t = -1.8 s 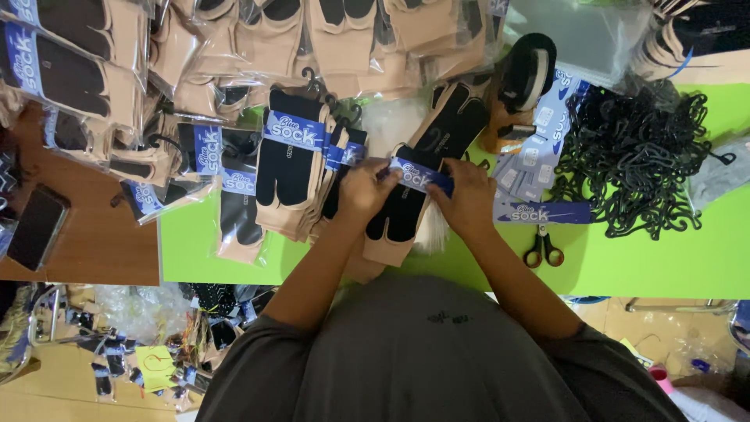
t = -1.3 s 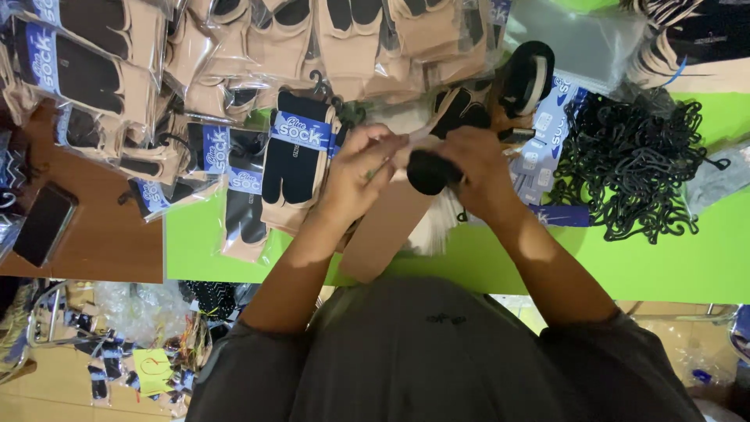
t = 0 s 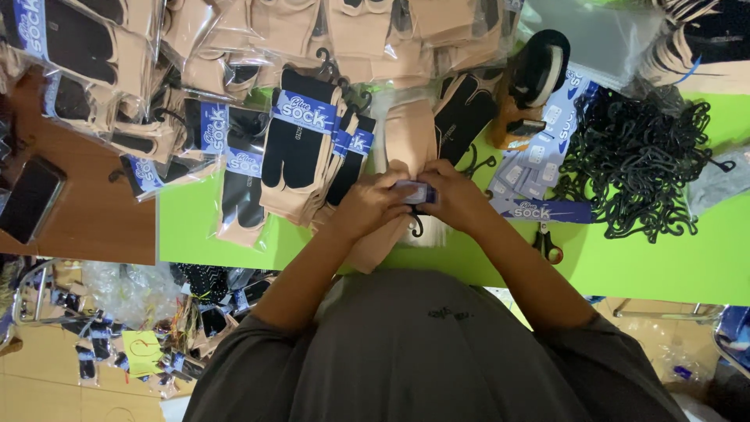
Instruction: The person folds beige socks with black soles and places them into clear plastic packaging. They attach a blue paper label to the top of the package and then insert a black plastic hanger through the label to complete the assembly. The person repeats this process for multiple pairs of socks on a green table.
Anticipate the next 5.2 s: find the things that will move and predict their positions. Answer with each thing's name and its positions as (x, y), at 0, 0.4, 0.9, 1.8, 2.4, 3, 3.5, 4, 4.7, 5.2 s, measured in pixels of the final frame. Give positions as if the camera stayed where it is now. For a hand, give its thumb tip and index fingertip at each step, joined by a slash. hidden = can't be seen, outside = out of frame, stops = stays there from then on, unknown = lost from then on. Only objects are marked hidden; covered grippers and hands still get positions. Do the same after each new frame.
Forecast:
beige and black sock pair: (410, 156) (411, 153) (412, 146) (401, 176) (280, 148) stops
blue paper sock label: (414, 192) (416, 193) (423, 189) (402, 162) (289, 111) stops
black plastic hanger: (416, 223) (416, 225) (421, 221) (361, 133) (314, 64) stops
beige and black sock pair: hidden hidden hidden hidden (411, 177) (425, 171) (430, 170) (432, 172) (409, 200) (403, 207)
black plastic hanger: hidden (478, 194) (478, 194) (478, 194) (478, 194) (478, 194) (478, 194) (478, 194) (478, 194) (493, 164)
left hand: (411, 206)/(413, 192) (413, 204)/(418, 188) (417, 199)/(421, 181) (384, 179)/(381, 145) (367, 172)/(360, 153) (415, 220)/(408, 178) (422, 164)/(407, 122) (442, 147)/(432, 110) (434, 189)/(442, 157) (395, 196)/(375, 206)
right hand: (418, 209)/(417, 180) (530, 118)/(541, 111) (508, 150)/(525, 145) (437, 172)/(427, 165) (479, 107)/(476, 90) (482, 96)/(482, 108) (463, 102)/(465, 80) (485, 98)/(489, 85) (419, 230)/(407, 218) (486, 175)/(493, 170)

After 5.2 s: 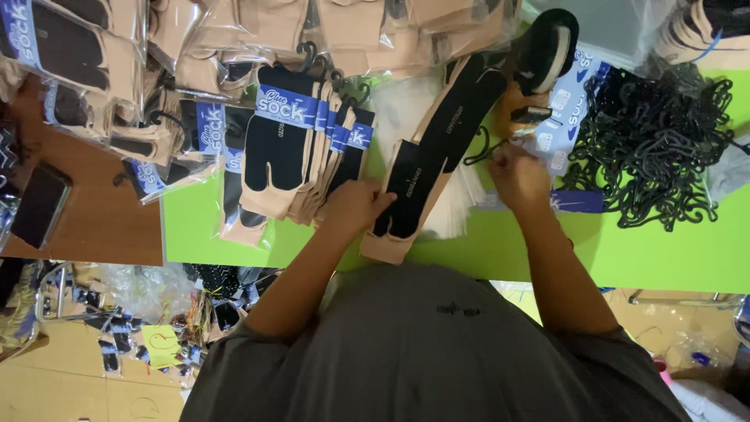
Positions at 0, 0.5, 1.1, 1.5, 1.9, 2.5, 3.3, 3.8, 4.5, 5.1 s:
beige and black sock pair: (404, 202) (416, 203) (413, 201) (411, 198) (414, 201) (416, 199) (410, 202) (412, 200) (430, 168) (425, 161)
black plastic hanger: (497, 154) (448, 141) (444, 134) (442, 130) (439, 135) (442, 135) (443, 134) (444, 133) (417, 235) (416, 235)
blue paper sock label: (562, 200) (562, 200) (562, 200) (575, 215) (583, 220) (584, 216) (437, 172) (431, 170) (414, 209) (404, 208)
left hand: (395, 191)/(375, 201) (438, 169)/(411, 178) (424, 172)/(417, 154) (405, 178)/(391, 154) (430, 205)/(433, 172) (411, 191)/(416, 177) (383, 161)/(396, 148) (412, 164)/(402, 156) (410, 211)/(414, 187) (408, 202)/(408, 179)
right hand: (491, 164)/(497, 159) (444, 144)/(451, 137) (478, 161)/(483, 161) (509, 206)/(512, 192) (508, 206)/(518, 194) (522, 201)/(515, 184) (460, 179)/(452, 170) (439, 176)/(455, 154) (460, 202)/(441, 195) (429, 205)/(426, 192)

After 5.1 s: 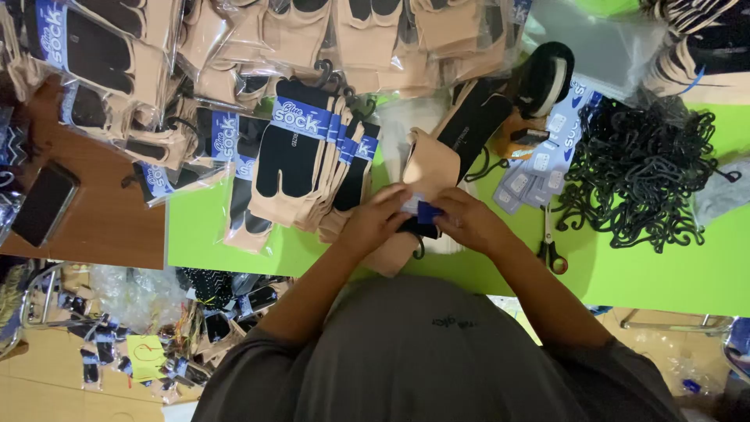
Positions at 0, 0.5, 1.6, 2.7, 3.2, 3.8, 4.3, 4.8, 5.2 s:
beige and black sock pair: (429, 176) (426, 173) (428, 173) (429, 174) (430, 172) (430, 173) (426, 173) (424, 171) (342, 176)
black plastic hanger: (418, 246) (412, 245) (415, 243) (415, 244) (416, 244) (418, 244) (415, 245) (420, 241) (383, 177)
blue paper sock label: (423, 210) (423, 213) (419, 206) (420, 208) (419, 208) (422, 209) (425, 211) (425, 206) (346, 143)
left hand: (411, 215)/(412, 192) (411, 224)/(419, 205) (416, 219)/(424, 199) (414, 215)/(425, 200) (414, 215)/(426, 200) (414, 219)/(425, 203) (412, 218)/(423, 201) (414, 205)/(423, 195) (334, 158)/(323, 127)
right hand: (431, 219)/(429, 207) (436, 209)/(450, 187) (437, 206)/(427, 185) (440, 207)/(431, 204) (433, 213)/(436, 217) (426, 215)/(446, 224) (451, 214)/(455, 220) (442, 212)/(430, 200) (455, 147)/(449, 127)

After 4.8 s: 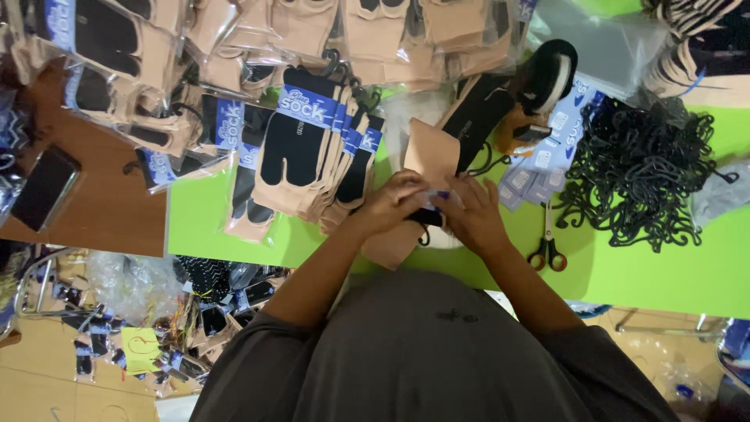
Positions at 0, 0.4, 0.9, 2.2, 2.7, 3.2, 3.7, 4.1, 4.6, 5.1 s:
beige and black sock pair: (430, 164) (351, 164) (297, 138) stops
black plastic hanger: (424, 234) (391, 169) (334, 55) stops
blue paper sock label: (431, 199) (356, 131) (309, 103) stops
beige and black sock pair: (468, 127) (468, 127) (436, 171) (408, 210) (411, 211) (428, 214) (430, 213) (423, 210) (416, 210) (424, 205)
black plastic hanger: (487, 163) hidden hidden (481, 173) (504, 158) (456, 171) (447, 178) (460, 162) (453, 158) (460, 155)
blue paper sock label: hidden hidden hidden hidden hidden hidden hidden (552, 147) (552, 159) (546, 165)
left hand: (421, 197)/(430, 188) (345, 143)/(335, 112) (354, 146)/(348, 123) (405, 182)/(408, 169) (410, 191)/(394, 171) (446, 200)/(428, 197) (445, 187)/(439, 180) (425, 174)/(424, 163) (410, 190)/(406, 173) (419, 203)/(420, 184)
right hand: (448, 205)/(437, 193) (464, 139)/(458, 119) (495, 111)/(496, 112) (493, 171)/(491, 170) (502, 162)/(500, 153) (458, 169)/(456, 166) (466, 175)/(459, 175) (535, 158)/(565, 127) (542, 169)/(548, 171) (518, 188)/(528, 190)

